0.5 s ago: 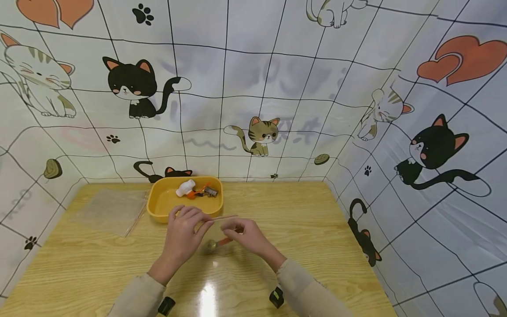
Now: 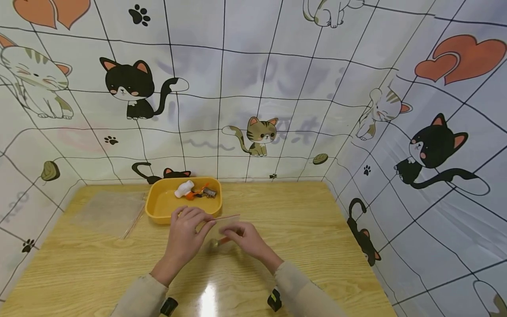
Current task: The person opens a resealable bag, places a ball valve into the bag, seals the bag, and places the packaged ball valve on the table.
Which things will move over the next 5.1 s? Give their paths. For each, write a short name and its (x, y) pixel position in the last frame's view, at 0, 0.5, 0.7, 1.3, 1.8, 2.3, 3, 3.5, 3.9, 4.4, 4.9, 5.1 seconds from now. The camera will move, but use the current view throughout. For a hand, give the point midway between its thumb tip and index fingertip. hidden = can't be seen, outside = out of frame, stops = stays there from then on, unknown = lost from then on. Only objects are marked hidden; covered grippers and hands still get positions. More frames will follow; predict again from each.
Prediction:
clear resealable bag containing a red-handled metal ball valve: (217, 234) (219, 233) (220, 233) (221, 232) (223, 230) (240, 223) (258, 214) stops
left hand: (217, 222) (218, 220) (217, 219) (209, 215) (198, 213) (187, 223) (181, 232) (175, 231) (165, 233) (148, 229) (134, 225) (134, 225)
right hand: (225, 231) (230, 230) (231, 230) (232, 229) (236, 226) (251, 217) (268, 207) (276, 205) (282, 203) (254, 207) (221, 226) (216, 229)

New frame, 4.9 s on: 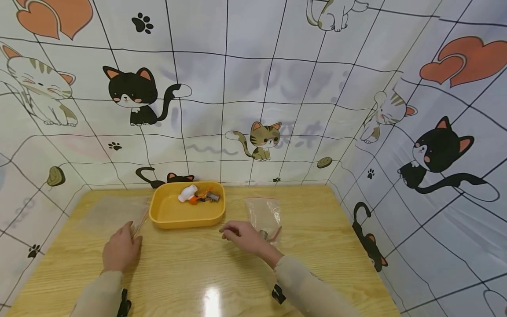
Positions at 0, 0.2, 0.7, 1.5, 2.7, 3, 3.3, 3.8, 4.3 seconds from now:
clear resealable bag: (111, 218) (111, 218) (112, 219) (111, 231) (173, 247) stops
left hand: (138, 230) (137, 230) (133, 230) (131, 237) (200, 246) (201, 247) (204, 249) stops
right hand: (224, 232) (219, 235) (215, 240) (207, 246) (197, 254) (201, 251) (202, 255) (204, 254) (204, 251)

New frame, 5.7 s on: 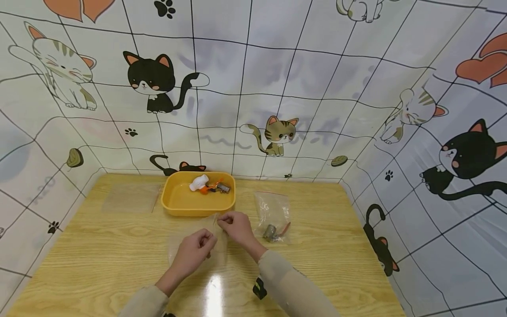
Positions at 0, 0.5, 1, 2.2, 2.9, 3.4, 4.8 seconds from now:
clear resealable bag: (195, 246) (194, 246) (193, 246) (176, 244) (180, 246) stops
white plastic ball valve with orange handle: (201, 184) (201, 184) (201, 184) (201, 184) (210, 197) (216, 195) (220, 201)
yellow plastic tray: (199, 194) (199, 194) (199, 194) (198, 194) (209, 208) (215, 206) (225, 203)
left hand: (219, 241) (212, 237) (205, 228) (196, 226) (198, 227) (199, 226) (203, 227)
right hand: (220, 222) (218, 223) (221, 226) (211, 206) (230, 216) (237, 215) (226, 202)

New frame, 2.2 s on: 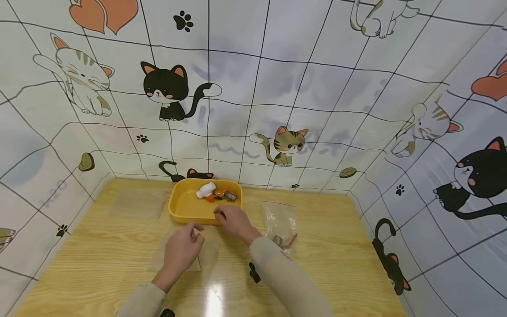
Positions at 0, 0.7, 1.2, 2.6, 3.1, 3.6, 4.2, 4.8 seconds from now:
white plastic ball valve with orange handle: (208, 192) (217, 205) (223, 203) (227, 208) (228, 209) (230, 207) (225, 224) (221, 246)
yellow plastic tray: (205, 202) (216, 216) (223, 214) (232, 211) stops
right hand: (218, 214) (236, 225) (243, 223) (232, 210) (235, 213) (235, 209) (231, 225) (224, 245)

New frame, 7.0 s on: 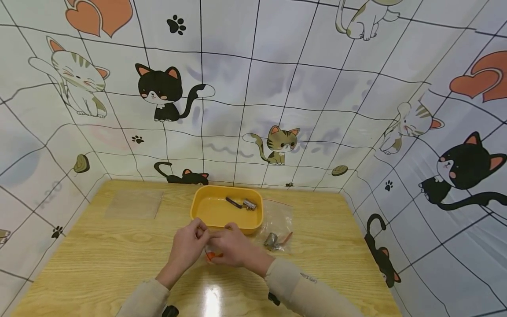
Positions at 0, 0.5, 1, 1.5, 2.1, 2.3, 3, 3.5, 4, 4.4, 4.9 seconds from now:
clear resealable bag: (193, 250) (193, 249) (195, 247) (200, 245) (204, 243) (205, 242) (215, 240) stops
left hand: (210, 233) (208, 231) (207, 227) (207, 223) (209, 221) (212, 218) (214, 217) (217, 222) stops
right hand: (209, 253) (208, 252) (214, 244) (224, 240) (217, 226) (219, 223) (221, 220) (220, 220) stops

